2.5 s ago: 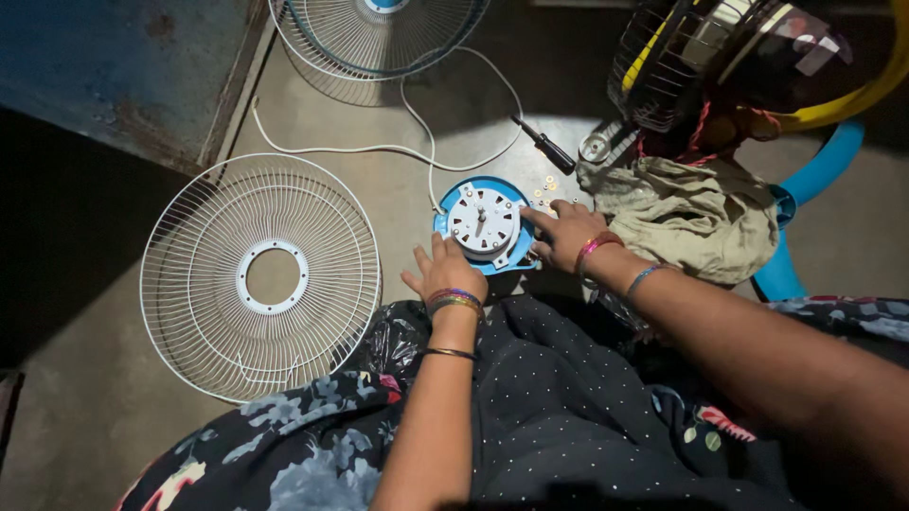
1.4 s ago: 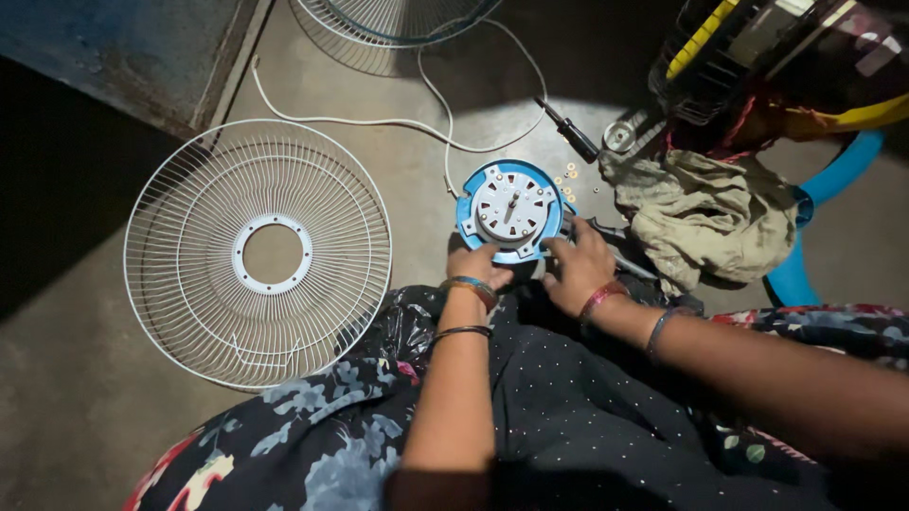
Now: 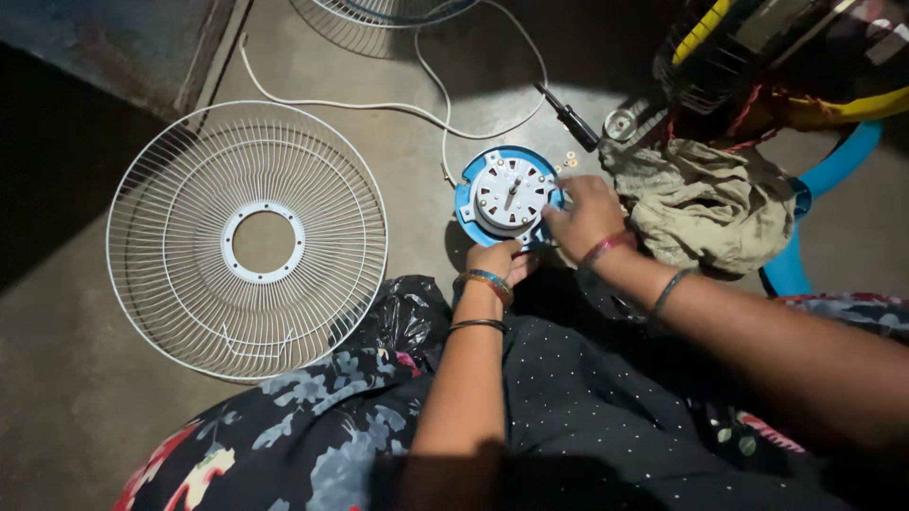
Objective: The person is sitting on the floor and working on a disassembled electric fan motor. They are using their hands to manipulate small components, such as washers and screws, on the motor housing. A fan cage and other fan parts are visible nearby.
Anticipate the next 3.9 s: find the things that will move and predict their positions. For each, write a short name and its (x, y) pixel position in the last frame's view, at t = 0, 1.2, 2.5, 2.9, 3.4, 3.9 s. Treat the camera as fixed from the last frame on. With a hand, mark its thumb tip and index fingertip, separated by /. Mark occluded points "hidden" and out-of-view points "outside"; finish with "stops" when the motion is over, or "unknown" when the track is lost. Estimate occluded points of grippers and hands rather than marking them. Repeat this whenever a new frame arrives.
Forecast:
left hand: (518, 244)/(519, 235) (521, 246)/(523, 234) (502, 229)/(507, 225) (501, 230)/(506, 227) (514, 235)/(513, 228) (522, 239)/(518, 230)
right hand: (546, 208)/(556, 181) (521, 205)/(512, 194) (545, 257)/(537, 237) stops

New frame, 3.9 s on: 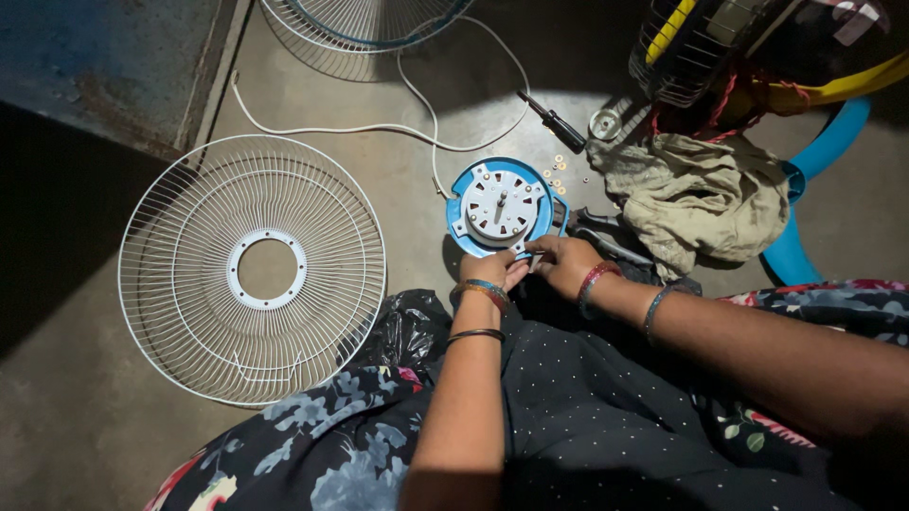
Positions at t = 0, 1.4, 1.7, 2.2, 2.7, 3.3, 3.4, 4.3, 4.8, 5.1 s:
white fan motor in blue housing: (500, 206) (505, 205) (506, 207) (507, 211) (508, 212) (509, 210) (509, 213) (505, 223) stops
left hand: (514, 249)/(511, 241) (464, 239)/(432, 220) (469, 237)/(459, 213) (467, 242)/(462, 221) (467, 241)/(463, 221) (467, 230)/(464, 233) (475, 241)/(480, 236) (470, 234)/(472, 226) (490, 258)/(489, 263) (493, 257)/(489, 258)
right hand: (538, 267)/(529, 249) (561, 208)/(560, 183) (552, 210)/(543, 179) (548, 202)/(540, 183) (547, 202)/(541, 186) (555, 192)/(558, 171) (550, 190)/(554, 171) (544, 230)/(547, 227) (528, 183)/(527, 187) (526, 184)/(532, 189)

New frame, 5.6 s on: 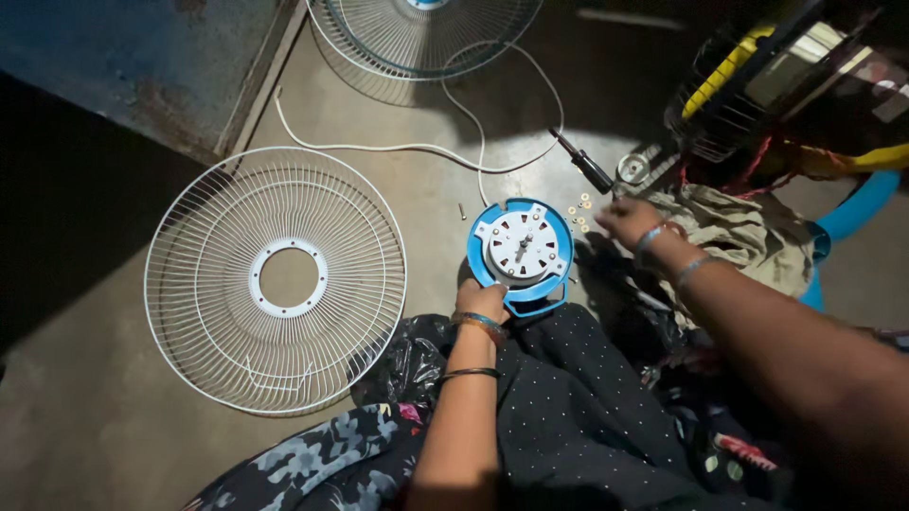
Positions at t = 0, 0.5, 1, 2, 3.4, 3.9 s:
white fan motor in blue housing: (521, 247) (527, 249) (520, 260) (537, 253) (543, 253) (535, 262)
left hand: (502, 284)/(497, 284) (509, 287)/(504, 287) (502, 296)/(493, 295) (536, 272)/(513, 234) (567, 257)/(560, 236) (533, 193)/(521, 190)
right hand: (599, 218)/(603, 216) (590, 223)/(595, 213) (555, 252)/(552, 246) (557, 205)/(549, 207) (543, 205)/(535, 224) (541, 207)/(534, 224)

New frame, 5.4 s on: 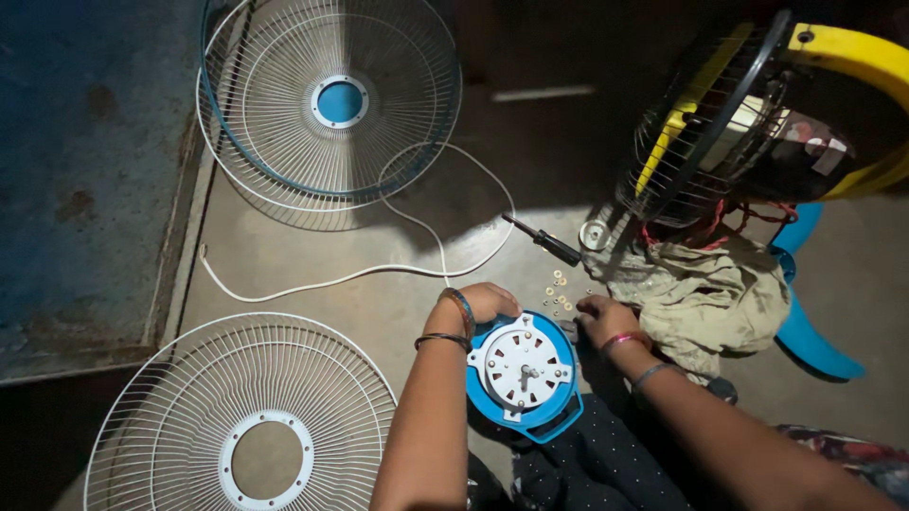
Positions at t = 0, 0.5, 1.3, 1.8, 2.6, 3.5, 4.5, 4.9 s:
right hand: (581, 316)/(582, 305) (566, 305)/(571, 303) (539, 313)/(538, 319) (536, 313)/(535, 315) (589, 290)/(590, 278) (573, 305)/(574, 295) (566, 307)/(571, 303) (575, 309)/(576, 299)

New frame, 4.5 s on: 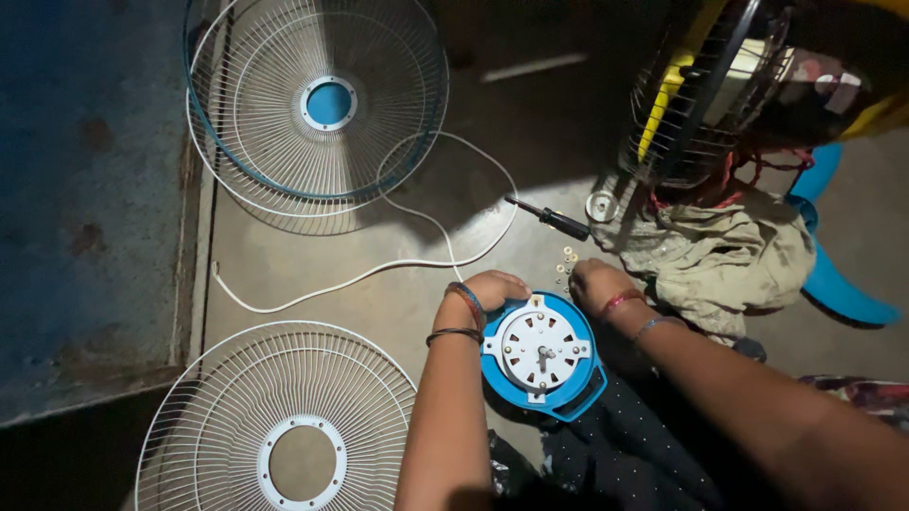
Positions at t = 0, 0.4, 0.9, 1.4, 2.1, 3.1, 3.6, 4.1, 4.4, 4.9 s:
small metal nut: hidden hidden hidden (558, 269) (534, 296) stops
right hand: (572, 283)/(577, 279) (581, 284)/(582, 274) (566, 276)/(568, 266) (561, 266)/(563, 267) (541, 297)/(542, 298) (544, 303)/(536, 293) stops

